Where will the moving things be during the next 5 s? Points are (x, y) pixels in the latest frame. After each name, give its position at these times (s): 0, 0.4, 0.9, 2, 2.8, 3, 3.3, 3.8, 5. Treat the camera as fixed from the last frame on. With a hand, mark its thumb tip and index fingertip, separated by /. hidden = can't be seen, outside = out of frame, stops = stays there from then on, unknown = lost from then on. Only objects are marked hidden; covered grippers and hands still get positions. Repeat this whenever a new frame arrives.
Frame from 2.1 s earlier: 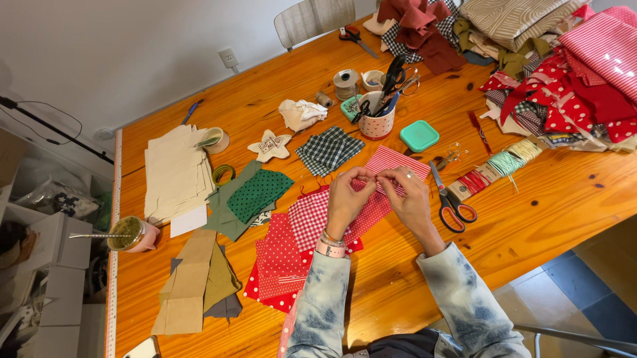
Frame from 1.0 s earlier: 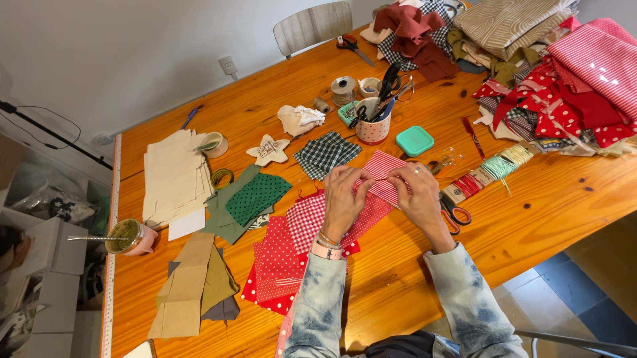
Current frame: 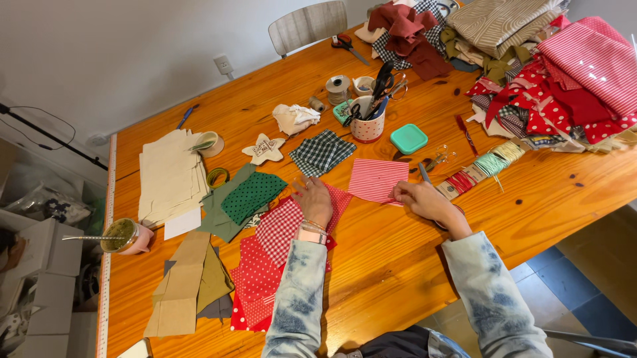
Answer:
red and white striped fabric square: (378, 182) (370, 183) (383, 196) (373, 220) (374, 221) (374, 220) (375, 221) (377, 217) (377, 211)
short red thread loop: (389, 195) (387, 178) (374, 184) (383, 216) (384, 216) (384, 217) hidden hidden hidden
left hand: (323, 204)/(312, 180) (378, 211)/(371, 200) (360, 230)/(339, 199) (359, 208)/(358, 200) (360, 202)/(357, 201) (364, 202)/(360, 202) (366, 210)/(367, 202) (366, 207)/(363, 198) (370, 198)/(360, 180)
right hand: (396, 197)/(396, 197) (395, 178)/(398, 176) (380, 179)/(380, 178) (388, 211)/(388, 211) (391, 212)/(390, 212) (390, 212)/(390, 212) (387, 196)/(387, 197) (367, 189)/(370, 194) (371, 183)/(373, 182)

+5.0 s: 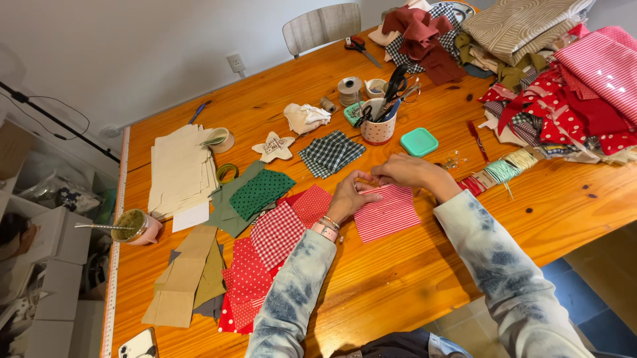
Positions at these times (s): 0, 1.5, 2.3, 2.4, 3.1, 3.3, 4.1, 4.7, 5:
red and white striped fabric square: (386, 213) (390, 210) (387, 201) (387, 200) (388, 213) (397, 220) stops
short red thread loop: hidden hidden (365, 172) (364, 171) (372, 182) (385, 186) hidden hidden hidden
mint green pin container: (353, 113) (353, 113) (353, 113) (353, 113) (374, 144) (389, 158) (388, 172) stops
dotted cup holding scissors and tools: (377, 124) (377, 124) (383, 112) (388, 109) (402, 105) stops
left hand: (379, 199)/(371, 181) (384, 191)/(378, 184) (376, 186)/(371, 183) (376, 185)/(371, 182) (378, 195)/(376, 188) (387, 200)/(386, 194) (390, 197)/(388, 194) (393, 190)/(392, 187) (393, 191)/(392, 188)
right hand: (381, 184)/(383, 184) (379, 174)/(378, 170) (369, 135)/(361, 129) (374, 130)/(368, 125) (391, 163)/(380, 158) (403, 174)/(398, 175) (381, 161)/(381, 162) (402, 192)/(394, 188) (399, 197)/(393, 191)

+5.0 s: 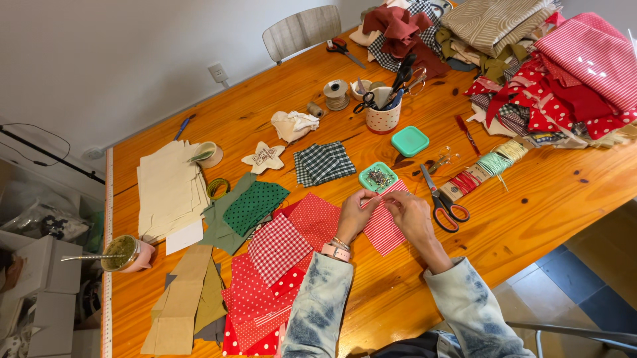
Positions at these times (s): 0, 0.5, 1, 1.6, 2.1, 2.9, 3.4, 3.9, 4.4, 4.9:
red and white striped fabric square: (384, 224) (387, 226) (386, 226) (384, 224) (384, 223) (389, 222) (383, 219) (383, 218) (386, 211) (316, 214)
pile of red patterned fabric pieces: (270, 271) (270, 271) (270, 271) (270, 271) (270, 271) (270, 271) (270, 271) (270, 271) (270, 271) (282, 283)
left hand: (381, 199)/(380, 195) (383, 203)/(386, 200) (383, 201)/(385, 198) (383, 200)/(381, 195) (385, 203)/(382, 195) (380, 200)/(383, 197) (379, 200)/(381, 193) (379, 201)/(383, 191) (355, 192)/(358, 186) (353, 263)/(316, 248)
right hand: (387, 204)/(381, 199) (389, 208)/(387, 202) (388, 207)/(388, 202) (387, 209)/(387, 201) (390, 209)/(386, 203) (388, 206)/(385, 201) (388, 204)/(385, 199) (385, 199)/(401, 175) (390, 199)/(393, 191) (328, 193)/(326, 185)

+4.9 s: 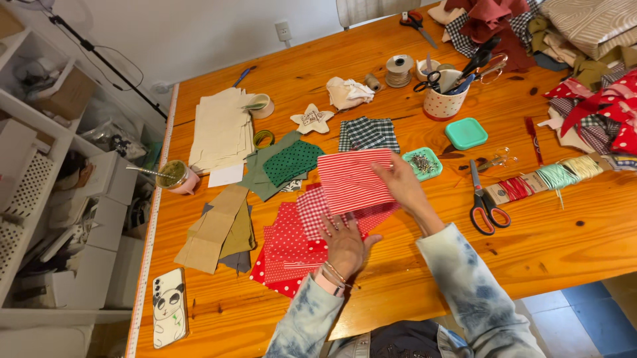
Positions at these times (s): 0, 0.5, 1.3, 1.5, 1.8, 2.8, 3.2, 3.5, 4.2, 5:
red and white striped fabric square: (357, 180) (340, 211) (352, 172) (327, 195) (322, 216) (278, 227) stops
pile of red patterned fabric pieces: (309, 239) (326, 243) (343, 222) (338, 233) (343, 240) (310, 237) stops
mint green pin container: (422, 164) (422, 164) (422, 164) (422, 164) (422, 166) (434, 143) stops
dark green plaid fabric squares: (368, 136) (368, 136) (368, 136) (368, 136) (368, 136) (376, 154) (388, 174) (372, 154) (390, 140) (390, 140)
pile of green dotted and plain fabrics: (283, 165) (283, 165) (283, 165) (283, 165) (283, 165) (284, 159) (287, 153) (287, 156) (419, 205) (517, 214)
cardboard strip wound with colored threads: (543, 180) (543, 180) (543, 180) (543, 180) (543, 180) (543, 180) (543, 180) (543, 180) (543, 180) (576, 184)
left hand: (381, 236)/(348, 214) (319, 244)/(268, 231) (322, 219)/(310, 216) (275, 201)/(306, 201) (318, 237)/(295, 220) (293, 182)/(293, 154) (288, 161)/(288, 145) (291, 174)/(290, 152) (434, 244)/(407, 208) (540, 200)/(538, 177)
right hand: (374, 163)/(374, 155) (370, 224)/(373, 193) (359, 182)/(367, 155) (345, 203)/(357, 176) (388, 180)/(411, 150) (384, 175)/(371, 166) (390, 203)/(383, 187) (368, 181)/(365, 165) (449, 177)/(443, 164) (577, 205)/(618, 178)

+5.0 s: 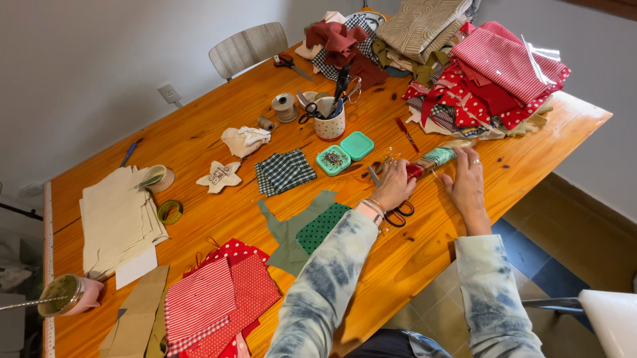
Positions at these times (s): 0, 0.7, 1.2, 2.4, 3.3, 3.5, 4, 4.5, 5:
cardboard strip wound with colored threads: (434, 160) (415, 144) (424, 146) (382, 152) (313, 205) (322, 215) (296, 196) (296, 209) (293, 200)
left hand: (416, 181)/(408, 163) (409, 218)/(410, 196) (408, 190)/(405, 182) (372, 160)/(360, 142) (299, 211)/(286, 199) (295, 219)/(286, 206) (269, 207)/(260, 199) (271, 214)/(261, 204) (273, 208)/(262, 201)
right hand: (440, 176)/(455, 147) (411, 136)/(406, 143) (427, 141)/(412, 134) (427, 166)/(415, 167) (320, 198)/(320, 212) (332, 173)/(336, 182) (301, 232)/(294, 219) (352, 150)/(342, 174) (290, 228)/(288, 237)

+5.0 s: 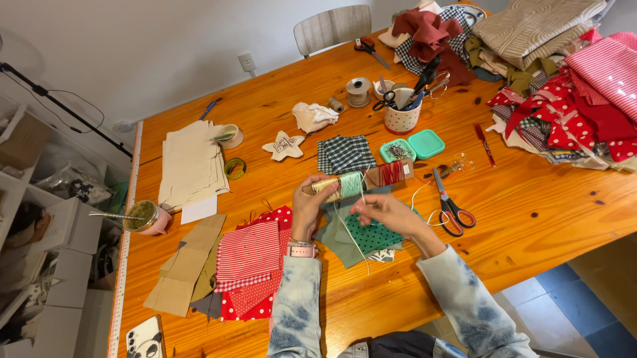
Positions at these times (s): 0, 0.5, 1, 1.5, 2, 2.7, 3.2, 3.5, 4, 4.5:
cardboard strip wound with colored threads: (362, 180) (363, 187) (363, 191) (367, 176) (362, 190) (365, 175) (358, 179) (367, 188) (364, 174) (347, 168)
left hand: (342, 183)/(332, 174) (334, 188)/(327, 178) (345, 191)/(335, 179) (335, 181)/(327, 172) (344, 190)/(334, 179) (330, 180)/(325, 172) (329, 182)/(321, 176) (334, 187)/(328, 176) (329, 178)/(324, 171) (320, 175)/(313, 172)
right hand: (356, 205)/(351, 213) (422, 174)/(418, 165) (369, 200)/(358, 207) (387, 197)/(388, 203) (433, 142)/(401, 141) (387, 190)/(379, 194) (437, 178)/(406, 179) (440, 160)/(431, 156) (356, 208)/(364, 196) (396, 226)/(389, 233)

